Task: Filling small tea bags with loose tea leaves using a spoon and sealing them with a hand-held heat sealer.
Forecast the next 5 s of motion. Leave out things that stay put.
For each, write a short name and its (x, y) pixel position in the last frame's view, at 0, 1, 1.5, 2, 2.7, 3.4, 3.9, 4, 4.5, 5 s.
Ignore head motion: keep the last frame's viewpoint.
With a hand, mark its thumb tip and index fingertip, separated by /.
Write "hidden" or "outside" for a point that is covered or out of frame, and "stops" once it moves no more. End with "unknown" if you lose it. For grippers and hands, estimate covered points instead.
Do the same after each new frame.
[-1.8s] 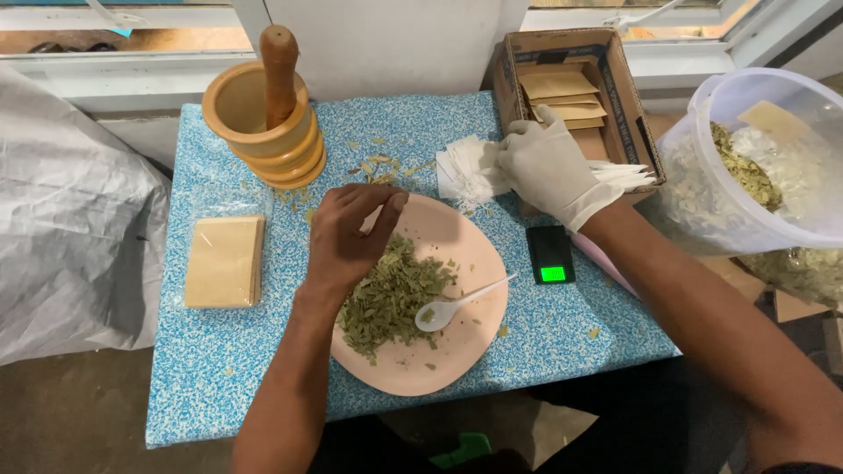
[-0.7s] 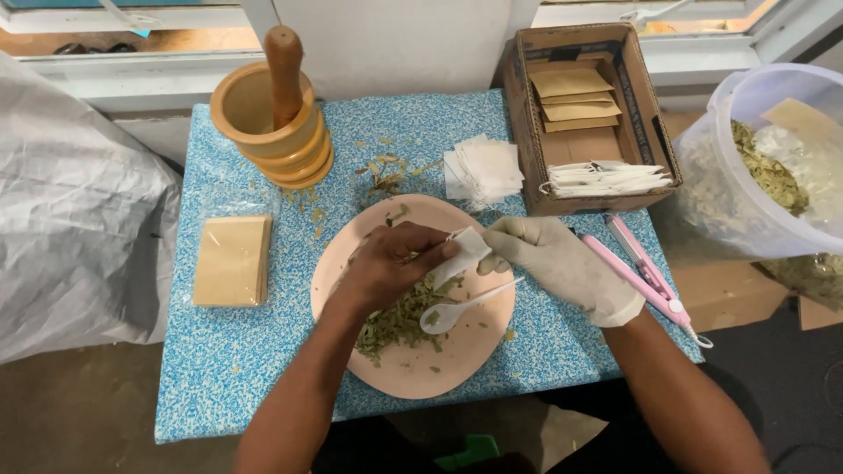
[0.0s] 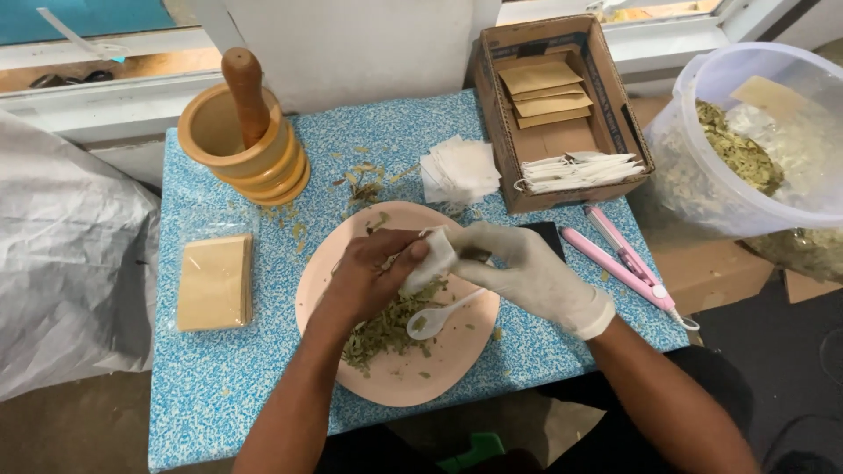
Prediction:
white tea bag: (429, 261) (388, 229) (375, 235) (348, 263) (362, 272) (376, 279) (370, 270) (368, 269) (345, 259) (352, 266)
white plastic spoon: (440, 315) (440, 315) (446, 294) (450, 243) (428, 269) (406, 256) (357, 259) (390, 231) (438, 266) (428, 268)
left hand: (423, 242)/(433, 233) (395, 249)/(391, 219) (382, 253)/(378, 219) (351, 283)/(343, 246) (361, 291)/(361, 250) (378, 302)/(378, 256) (375, 296)/(367, 242) (367, 294)/(364, 240) (353, 278)/(335, 226) (363, 287)/(347, 235)
right hand: (447, 266)/(430, 251) (468, 309)/(466, 290) (474, 282)/(487, 287) (476, 200)/(475, 220) (447, 256)/(447, 251) (461, 197)/(454, 238) (367, 239)/(402, 272) (467, 228)/(439, 218) (459, 252)/(468, 259) (442, 258)/(447, 265)

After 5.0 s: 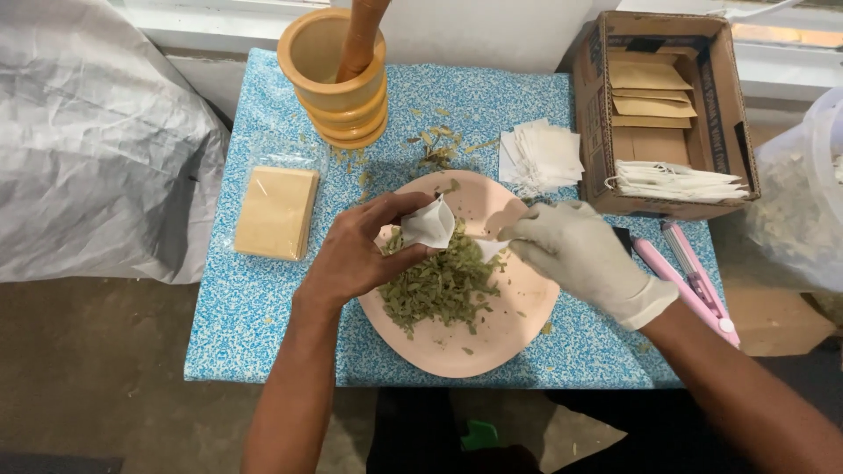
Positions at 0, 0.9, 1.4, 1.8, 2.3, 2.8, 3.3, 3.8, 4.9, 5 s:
white tea bag: (428, 225) (444, 248) (446, 254) (447, 253) (446, 247) (446, 242) (424, 217) (426, 219) (439, 246) (440, 238)
white plastic spoon: (495, 246) (523, 236) (502, 238) (485, 237) (471, 229) (474, 214) (526, 250) (488, 264) (473, 229) (472, 218)
left hand: (433, 249)/(431, 193) (440, 273)/(449, 225) (446, 280)/(457, 229) (448, 281)/(458, 222) (443, 270)/(452, 220) (442, 268)/(450, 222) (436, 247)/(433, 193) (441, 256)/(434, 200) (450, 272)/(450, 224) (444, 267)/(444, 217)
right hand: (511, 240)/(512, 248) (562, 230)/(539, 220) (528, 233)/(521, 222) (528, 194)/(531, 236) (526, 179)/(540, 225) (585, 152)/(563, 221) (554, 242)/(556, 244) (506, 258)/(505, 257) (560, 181)/(535, 226) (530, 195)/(526, 212)

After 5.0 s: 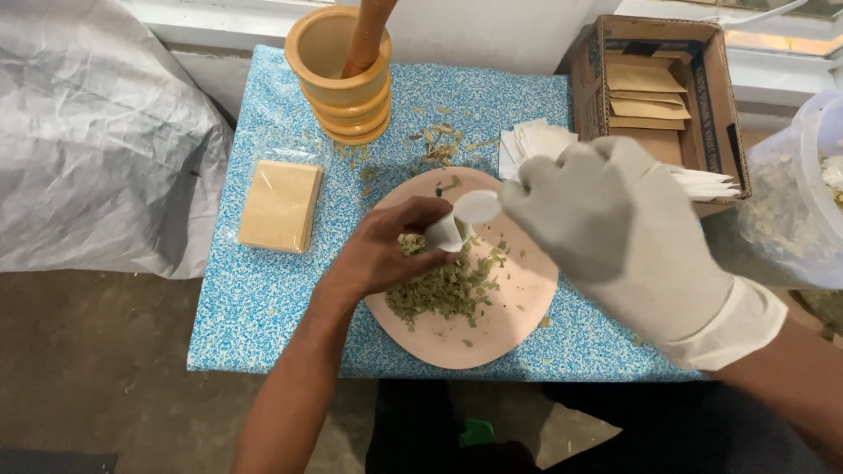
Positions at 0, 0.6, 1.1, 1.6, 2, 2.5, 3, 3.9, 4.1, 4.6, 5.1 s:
white tea bag: (447, 232) (436, 209) (443, 219) (447, 228) (436, 219) stops
white plastic spoon: (485, 205) (495, 247) (509, 238) (528, 215) (509, 274) (511, 288) stops
left hand: (451, 260)/(451, 211) (446, 236)/(440, 184) (454, 249)/(448, 194) (452, 256)/(452, 208) (445, 250)/(442, 193) stops
right hand: (537, 189)/(534, 205) (510, 244)/(510, 248) (531, 234)/(523, 238) (564, 213)/(543, 198) (534, 269)/(533, 272) (524, 288)/(522, 280) (495, 279)/(495, 273) (512, 268)/(526, 270) (511, 269)/(523, 271) (514, 266)/(517, 268) (512, 258)/(517, 258)

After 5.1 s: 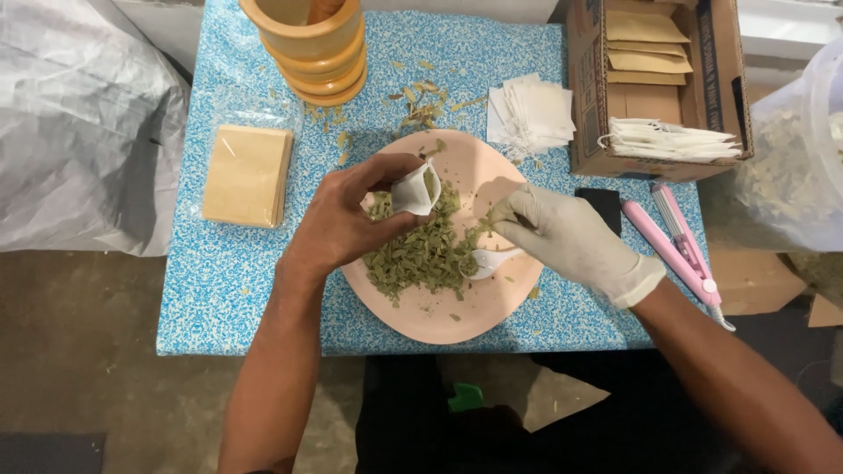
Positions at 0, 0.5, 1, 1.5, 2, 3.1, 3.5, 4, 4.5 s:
white tea bag: (416, 190) (400, 176) (398, 176) (406, 179) (420, 196) (422, 195) (421, 196) (424, 199) (430, 208)
white plastic spoon: (498, 259) (498, 259) (498, 259) (502, 259) (533, 221) (475, 250) (498, 240) (484, 239) (516, 196)
left hand: (419, 222)/(419, 161) (410, 212)/(403, 148) (411, 209)/(401, 148) (418, 209)/(411, 151) (421, 227)/(424, 167) (423, 225)/(425, 167) (423, 225)/(426, 168) (424, 230)/(428, 170) (429, 237)/(437, 183)
right hand: (499, 226)/(504, 227) (447, 93)/(458, 97) (487, 118)/(502, 132) (516, 248)/(525, 242) (564, 210)/(567, 213) (494, 241)/(509, 245) (526, 237)/(534, 241) (510, 236)/(514, 233) (556, 195)/(547, 180)

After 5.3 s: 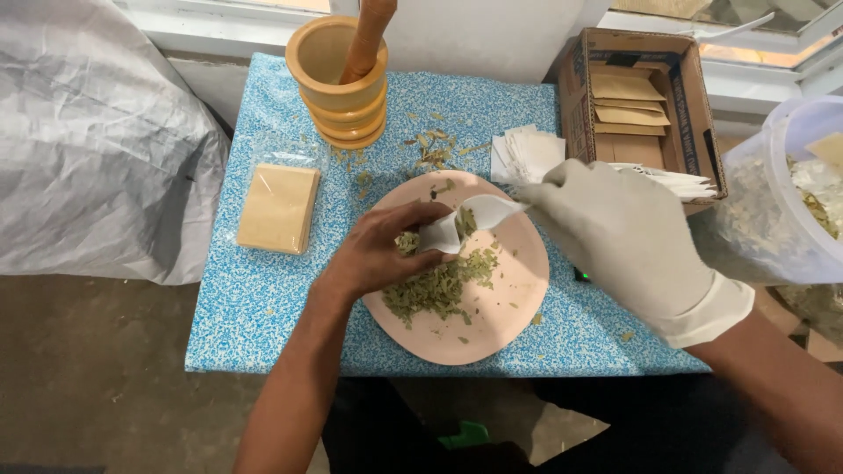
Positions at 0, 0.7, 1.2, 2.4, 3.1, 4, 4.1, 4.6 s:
white tea bag: (440, 233) (443, 205) (468, 201) (465, 211) (466, 219) stops
white plastic spoon: (497, 209) (483, 288) stops
left hand: (442, 260)/(447, 212) (461, 237)/(452, 184) (464, 234)/(449, 182) (438, 206)/(442, 206) (463, 233)/(465, 200) (455, 223)/(458, 210) (451, 223)/(450, 216) (450, 225)/(444, 219)
right hand: (546, 197)/(522, 188) (486, 278)/(507, 240) (491, 206)/(487, 192) (483, 220)/(486, 205) (476, 230)/(474, 218) (473, 233)/(461, 215) (494, 223)/(485, 208) (476, 226)/(487, 213)

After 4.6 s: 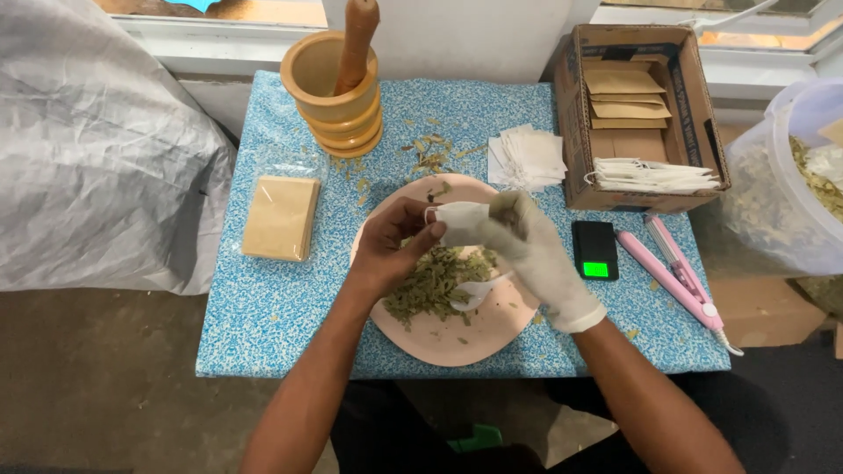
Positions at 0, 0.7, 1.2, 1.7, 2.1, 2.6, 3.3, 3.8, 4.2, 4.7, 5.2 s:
white tea bag: (461, 222) (614, 225) (615, 227) (615, 229) (614, 230) (617, 229) (615, 231) (572, 254) (501, 263) (466, 242) (493, 249)
left hand: (442, 228)/(437, 222) (410, 201)/(403, 182) (412, 202)/(408, 188) (413, 203)/(412, 191) (414, 203)/(411, 193) (414, 205)/(411, 194) (416, 206)/(416, 195) (514, 285)/(511, 242) (505, 270)/(497, 260) (456, 235)/(466, 230) (488, 258)/(487, 217)
right hand: (466, 228)/(479, 215) (622, 233)/(632, 225) (627, 236)/(631, 221) (628, 238)/(634, 220) (629, 231)/(634, 217) (632, 230)/(637, 210) (628, 232)/(629, 216) (583, 249)/(579, 229) (534, 259)/(528, 233) (642, 281)/(684, 273) (666, 290)/(674, 262)

